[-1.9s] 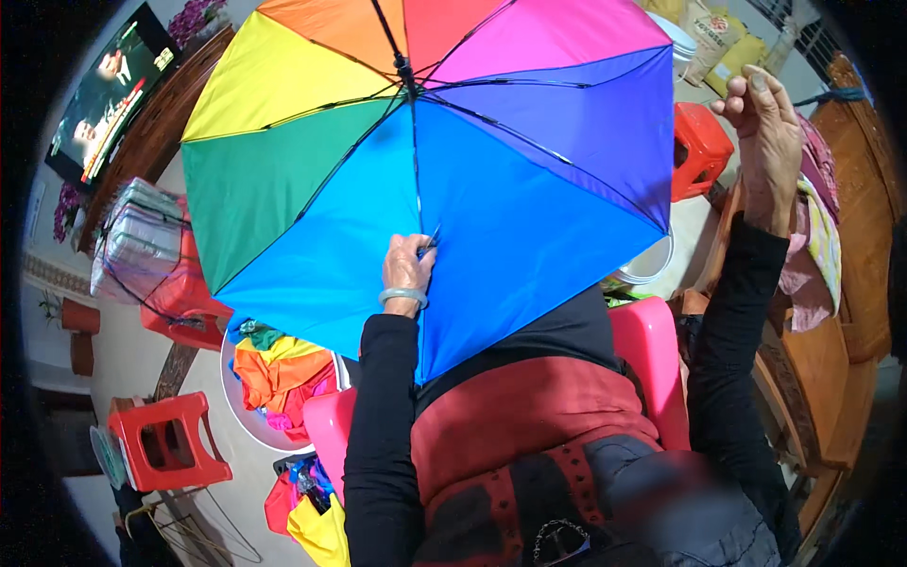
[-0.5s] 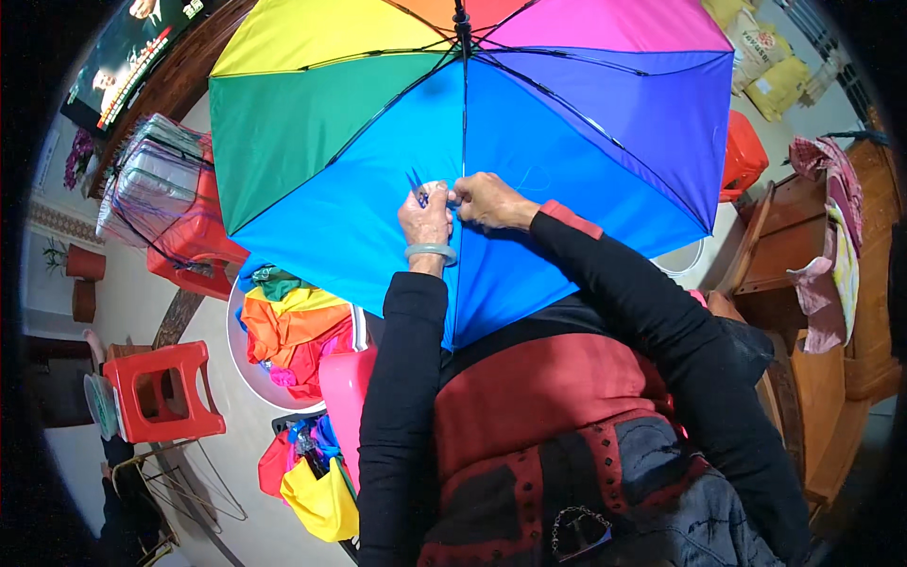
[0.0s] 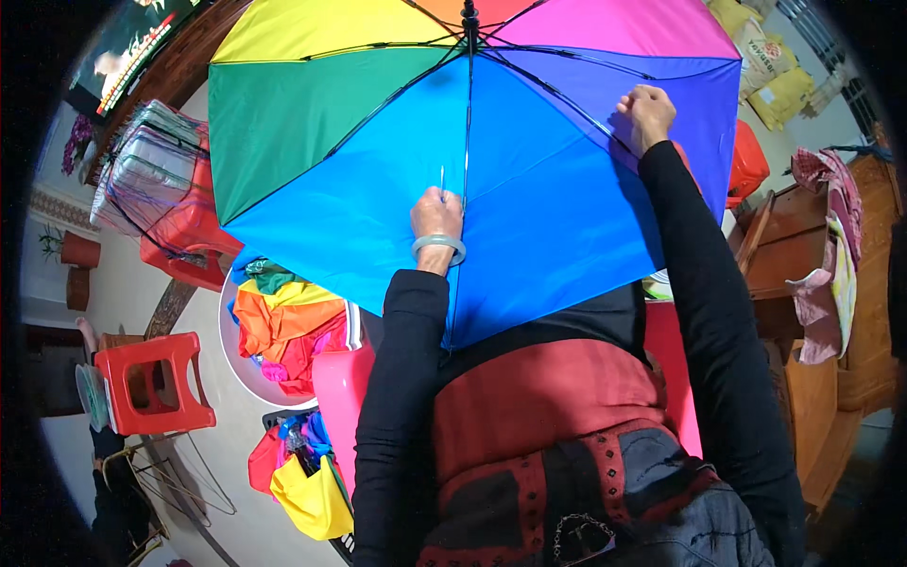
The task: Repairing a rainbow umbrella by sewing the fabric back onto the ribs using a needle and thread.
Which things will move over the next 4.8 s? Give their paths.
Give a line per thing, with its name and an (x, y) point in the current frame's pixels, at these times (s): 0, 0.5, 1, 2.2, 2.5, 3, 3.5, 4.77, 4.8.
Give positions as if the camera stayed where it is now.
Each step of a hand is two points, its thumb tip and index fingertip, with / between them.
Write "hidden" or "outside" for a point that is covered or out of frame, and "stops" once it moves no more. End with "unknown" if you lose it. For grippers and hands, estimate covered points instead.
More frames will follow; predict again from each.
rainbow umbrella: (471, 85) (472, 81) (470, 75) (474, 65) (472, 71) (476, 76) stops
small thread snips: (442, 186) (441, 192) (439, 190) (456, 192) (411, 185) (431, 189) (439, 190) (446, 179) (444, 183)
sewing needle with thread: (624, 99) (471, 168) (462, 189) (526, 130) (489, 181) (464, 192) (727, 45) (478, 181) (475, 183)
left hand: (454, 192)/(447, 202) (450, 194)/(441, 205) (457, 198)/(442, 207) (469, 188)/(460, 191) (438, 179)/(445, 191) (449, 183)/(447, 193) (453, 191)/(450, 199) stops
right hand: (628, 87)/(625, 86) (484, 182)/(485, 180) (479, 197)/(481, 193) (530, 149)/(537, 147) (504, 192)/(502, 191) (472, 182)/(471, 187) (751, 59)/(727, 43) (490, 200)/(491, 194) (487, 200)/(488, 194)

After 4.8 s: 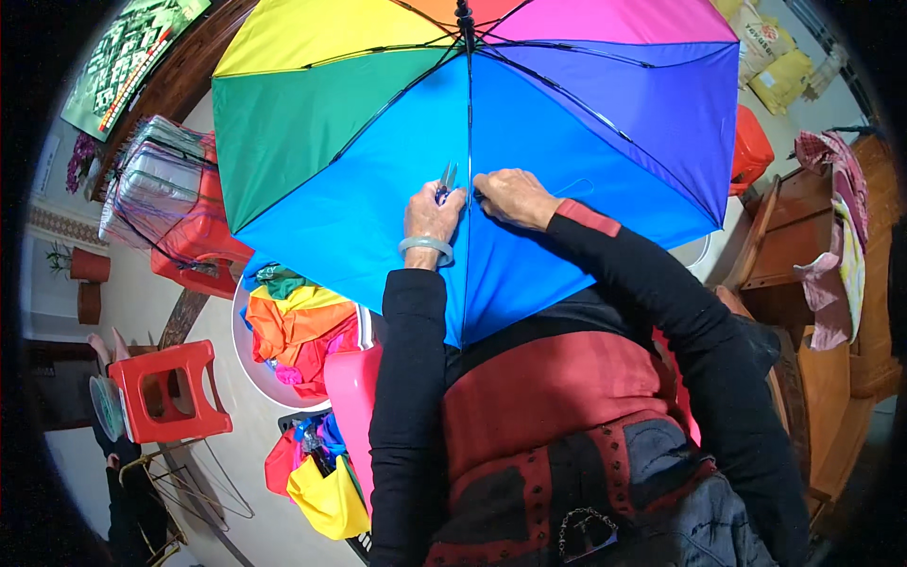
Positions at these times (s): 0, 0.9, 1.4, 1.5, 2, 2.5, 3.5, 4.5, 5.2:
rainbow umbrella: (469, 82) (465, 69) (460, 66) (467, 64) (477, 76) (472, 58) (446, 80) (447, 76) (449, 67)
small thread snips: (445, 184) (458, 208) (453, 212) (457, 207) (462, 196) (466, 185) (447, 192) (423, 201) (420, 202)
sewing needle with thread: (475, 183) (465, 187) (642, 55) (775, 50) (751, 100) (714, 136) (714, 142) (455, 181) (493, 114)
left hand: (459, 191)/(443, 190) (450, 209)/(448, 218) (456, 226)/(441, 218) (457, 223)/(443, 214) (337, 170)/(336, 175) (468, 199)/(446, 194) (449, 205)/(438, 206) (441, 202)/(446, 213) (434, 202)/(439, 213)
right hand: (488, 199)/(489, 193) (475, 201)/(476, 196) (655, 66)/(645, 66) (779, 58)/(770, 48) (759, 105)/(758, 105) (714, 149)/(715, 152) (720, 140)/(720, 142) (474, 189)/(474, 187) unknown

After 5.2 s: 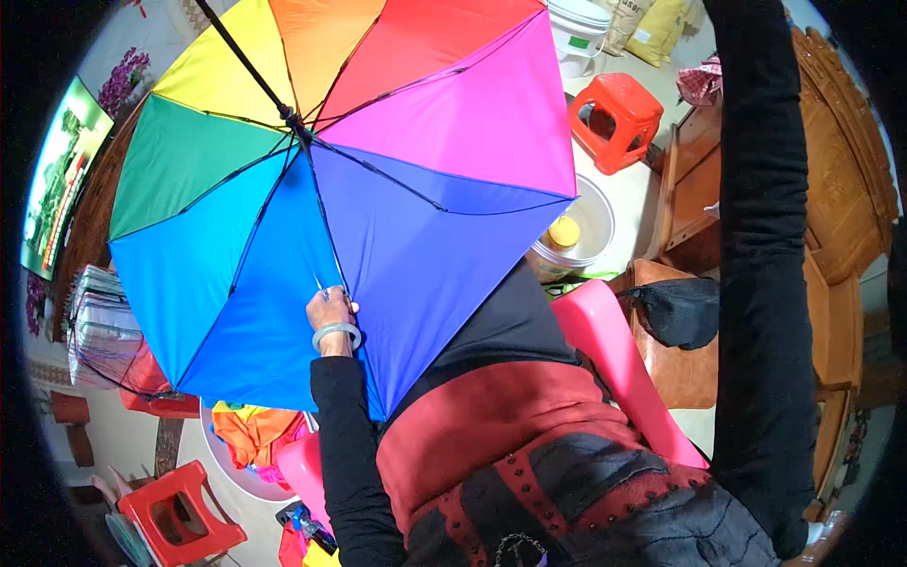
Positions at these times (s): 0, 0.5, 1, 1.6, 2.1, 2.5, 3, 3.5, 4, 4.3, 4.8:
small thread snips: (323, 289) (325, 286) (318, 291) (316, 292) (311, 295) (305, 293) (307, 291) (313, 287) (324, 286) (335, 284) (319, 292)
sewing needle with thread: (353, 191) (362, 126) (339, 271) (341, 275) (350, 266) (350, 266) (347, 268) (339, 272) (553, 61) (447, 143) (341, 266)

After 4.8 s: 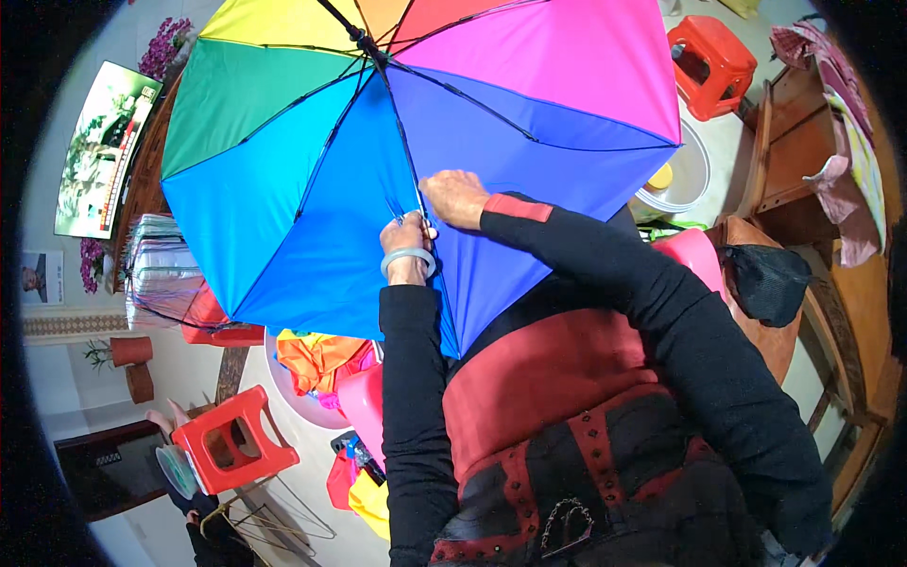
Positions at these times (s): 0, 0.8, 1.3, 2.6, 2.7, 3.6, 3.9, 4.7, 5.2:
sewing needle with thread: (421, 189) (422, 198) (435, 191) (435, 202) (435, 202) (457, 118) outside (451, 97) (426, 193)
left hand: (415, 210)/(423, 218) (418, 206)/(422, 214) (403, 217)/(409, 221) (417, 208)/(424, 217) (419, 207)/(426, 215) (415, 207)/(419, 211) (429, 203)/(428, 209) (418, 196)/(418, 199) (407, 198)/(410, 208)
right hand: (439, 197)/(437, 196) (431, 205)/(433, 200) (455, 212)/(451, 200) (446, 210)/(450, 216) (443, 204)/(446, 213) (477, 93)/(476, 101) outside (471, 97)/(465, 100) (430, 179)/(430, 186)

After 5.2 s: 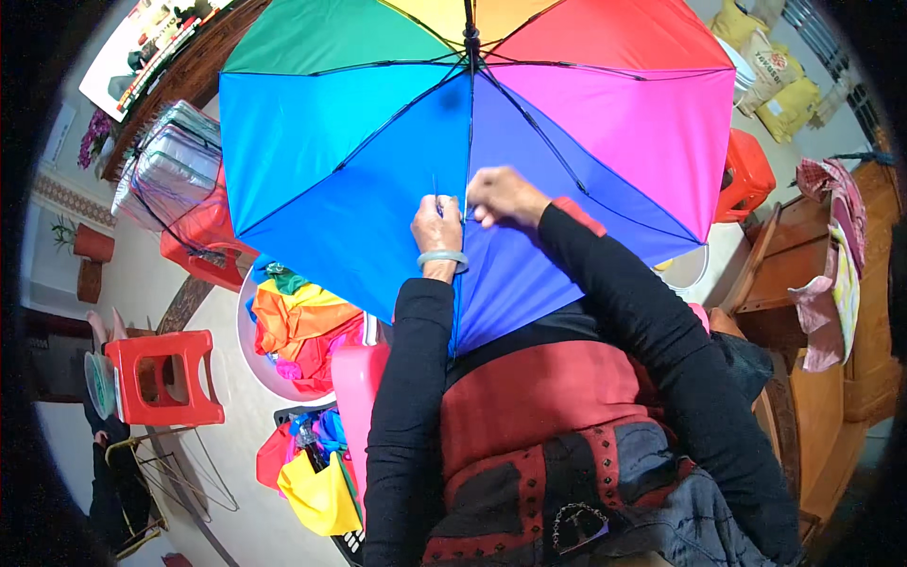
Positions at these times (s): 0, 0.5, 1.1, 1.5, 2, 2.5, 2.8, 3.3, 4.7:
small thread snips: (438, 201) (445, 197) (457, 192) (479, 203) (421, 193) (436, 196) (442, 196) (461, 207) (462, 218)
sewing needle with thread: (468, 198) (532, 129) (489, 182) (527, 142) (473, 202) (498, 140) (651, 55) (686, 100) (476, 196)
left hand: (450, 196)/(447, 206) (453, 203)/(446, 214) (465, 211)/(447, 209) (473, 213)/(466, 202) (446, 188)/(450, 195) (447, 195)/(443, 206) (455, 197)/(450, 207) (469, 208)/(462, 206) (449, 236)/(443, 223)
right hand: (477, 187)/(473, 193) (543, 134)/(536, 135) (499, 191)/(502, 188) (533, 155)/(537, 154) (487, 212)/(486, 208) (515, 122)/(507, 130) (663, 54)/(650, 52) (697, 102)/(687, 99) (485, 204)/(486, 205)

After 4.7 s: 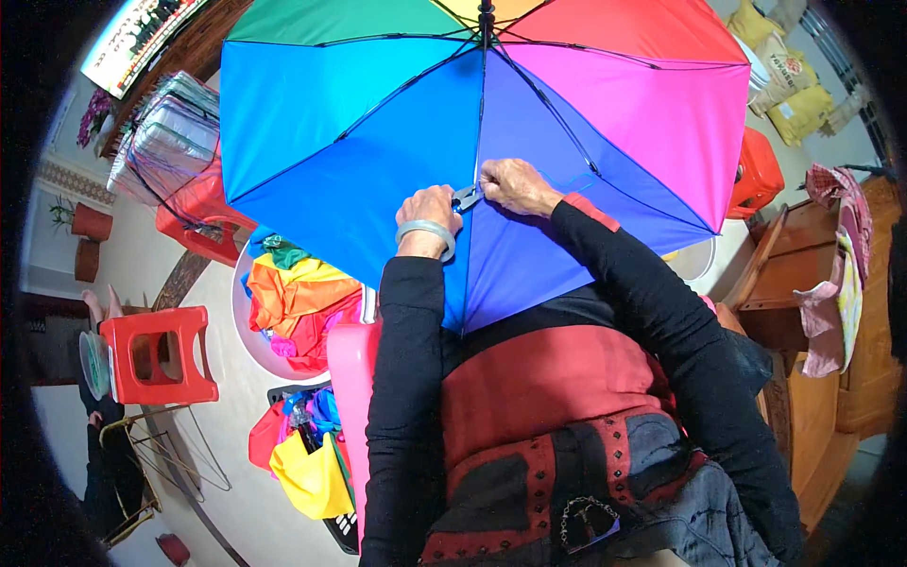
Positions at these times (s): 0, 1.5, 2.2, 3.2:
rainbow umbrella: (485, 74) (495, 57) (498, 39) (486, 45)
small thread snips: (465, 197) (434, 190) (477, 170) (487, 179)
sewing needle with thread: (480, 174) (793, 113) (707, 130) (710, 146)
left hand: (451, 215)/(445, 201) (422, 195)/(411, 186) (481, 179)/(461, 183) (489, 194)/(477, 193)
right hand: (490, 184)/(490, 184) (792, 117)/(792, 117) (710, 136)/(711, 134) (714, 155)/(714, 153)

